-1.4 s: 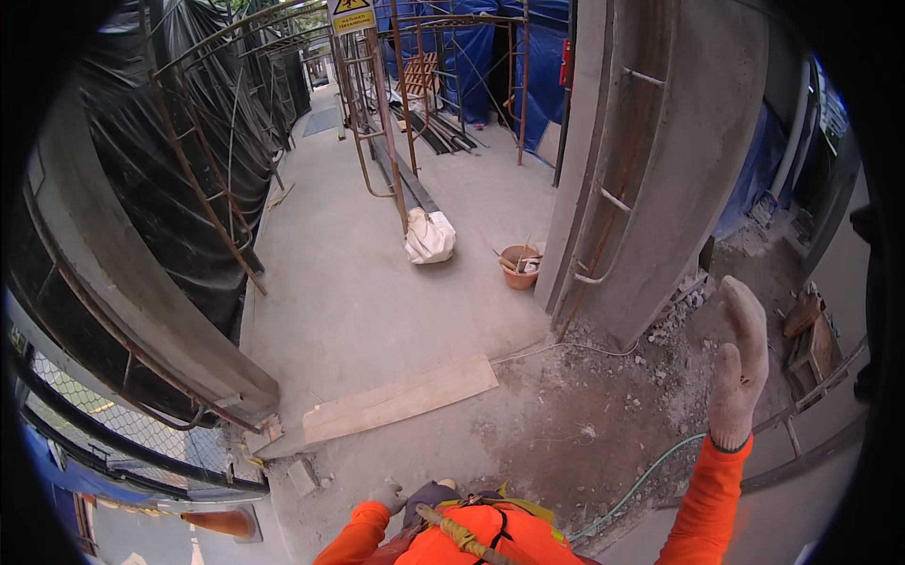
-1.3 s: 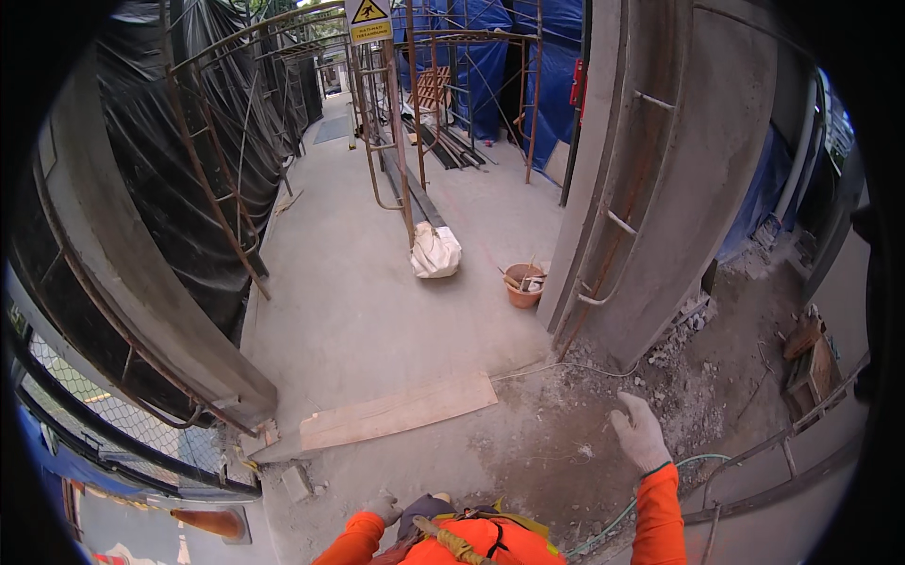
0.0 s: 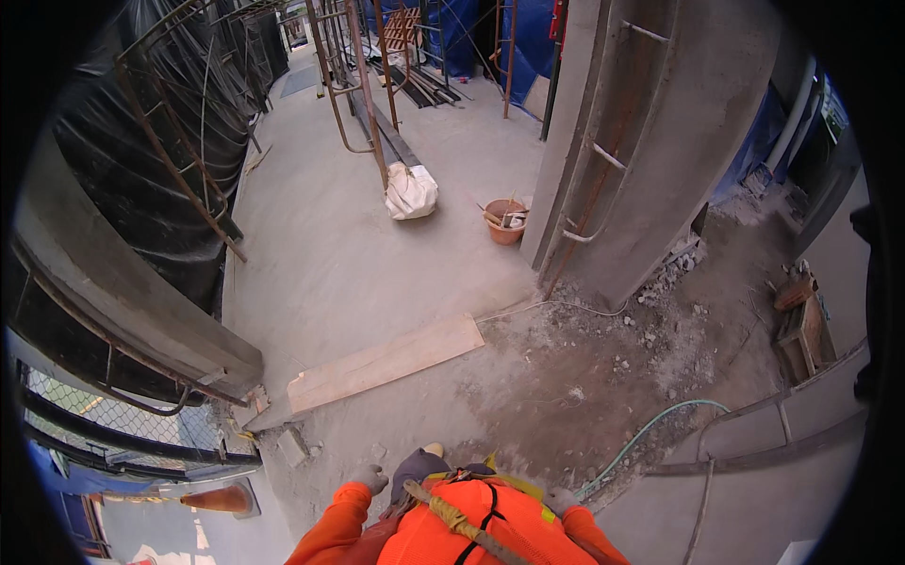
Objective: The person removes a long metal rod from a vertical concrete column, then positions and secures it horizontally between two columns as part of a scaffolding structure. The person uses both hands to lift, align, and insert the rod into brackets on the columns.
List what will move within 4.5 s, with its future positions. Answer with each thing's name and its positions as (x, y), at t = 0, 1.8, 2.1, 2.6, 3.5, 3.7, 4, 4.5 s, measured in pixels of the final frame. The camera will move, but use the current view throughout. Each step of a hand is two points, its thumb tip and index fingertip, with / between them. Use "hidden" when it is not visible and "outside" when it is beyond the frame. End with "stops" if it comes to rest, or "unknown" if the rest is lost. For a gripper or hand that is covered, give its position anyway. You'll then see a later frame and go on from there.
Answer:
left hand: (386, 477)/(380, 468) (392, 473)/(388, 463) (389, 469)/(386, 460) (387, 459)/(383, 449) (408, 380)/(402, 373) (466, 279)/(462, 274) (575, 190)/(573, 178) (648, 128)/(640, 122)
right hand: (542, 497)/(546, 494) (536, 495)/(541, 493) (533, 492)/(538, 489) (530, 497)/(535, 499) (774, 404)/(795, 412) (837, 369)/(840, 395) (839, 396)/(830, 409) (836, 396)/(831, 408)

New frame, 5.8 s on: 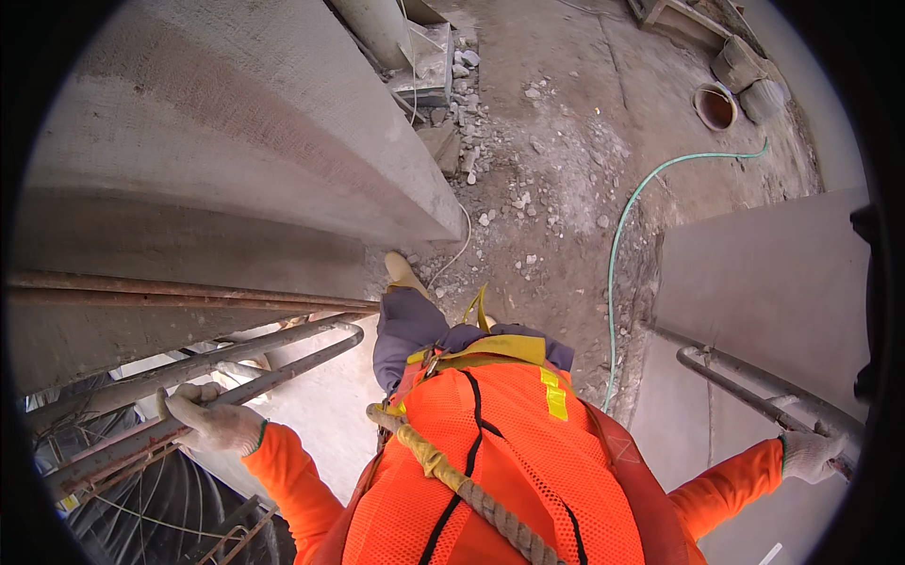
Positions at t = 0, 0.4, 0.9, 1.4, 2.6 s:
left hand: (175, 395)/(169, 382) (176, 392)/(171, 381) (174, 393)/(171, 387) (171, 390)/(169, 384) (181, 376)/(199, 368)

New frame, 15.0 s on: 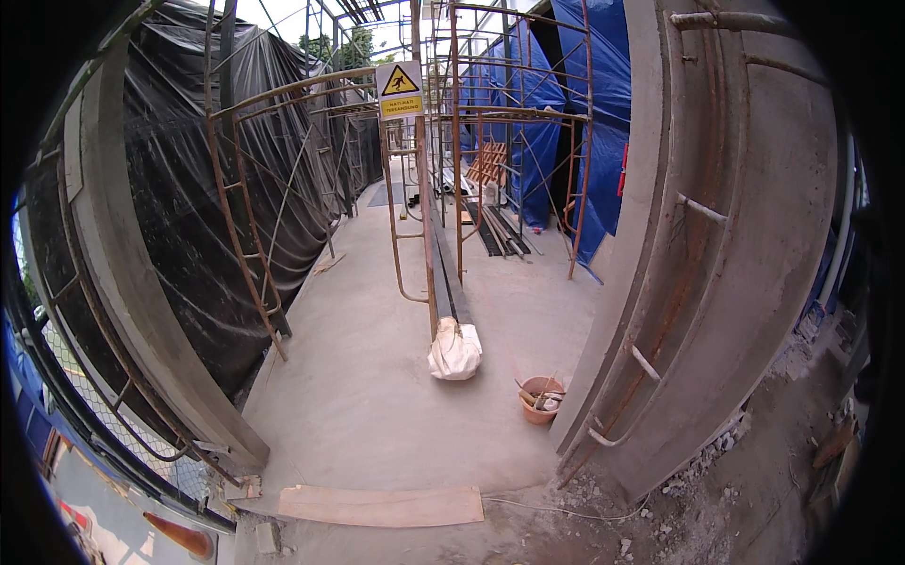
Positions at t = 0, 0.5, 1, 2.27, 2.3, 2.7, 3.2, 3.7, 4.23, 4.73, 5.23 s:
long rusty metal rod: (687, 290) (687, 290) (687, 290) (687, 290) (687, 290) (719, 270) (715, 310) (788, 322) (797, 321) (723, 432) (764, 395)
left hand: outside outside (430, 563)/(420, 554) (455, 561)/(445, 564) (457, 560)/outside (458, 546)/(441, 544) (462, 544)/(448, 543) (445, 544)/(432, 538) (473, 553)/(457, 548) (525, 549)/(518, 552) (573, 528)/(563, 518)

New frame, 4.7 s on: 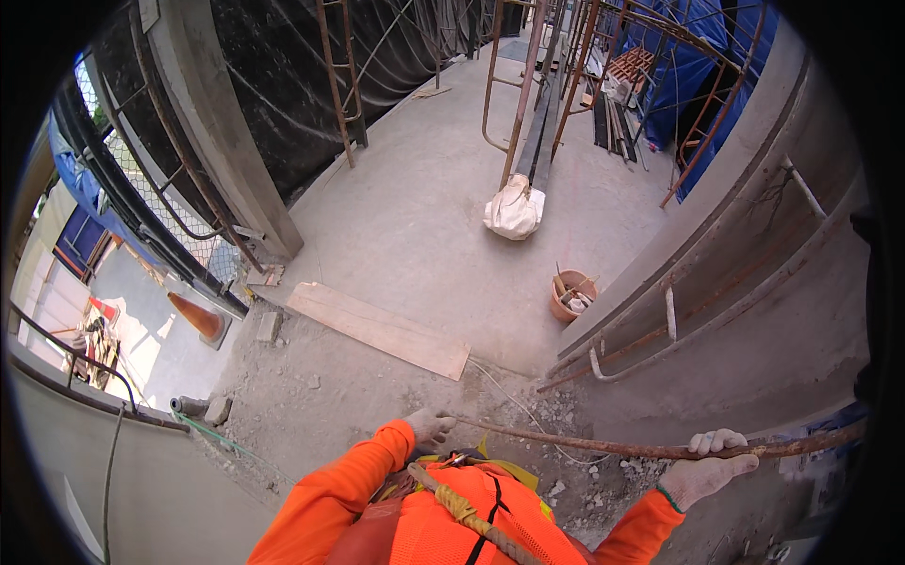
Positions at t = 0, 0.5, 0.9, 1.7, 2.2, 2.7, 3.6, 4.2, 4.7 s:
long rusty metal rod: (686, 452) (726, 452) (714, 468) (410, 352) (345, 281) (269, 186) (231, 149) stops
left hand: (454, 424)/(450, 424) (504, 432)/(505, 417) (492, 407)/(494, 402) (413, 345)/(406, 340) (320, 262)/(334, 259) (244, 163)/(261, 165) (220, 131)/(231, 133) stops
right hand: (758, 462)/(727, 440) (715, 476)/(680, 448) (684, 473)/(668, 449) (606, 480)/(598, 476) (524, 416)/(516, 418) (454, 344)/(443, 348) (339, 263)/(350, 270) (330, 267)/(338, 272) (331, 264)/(341, 269)

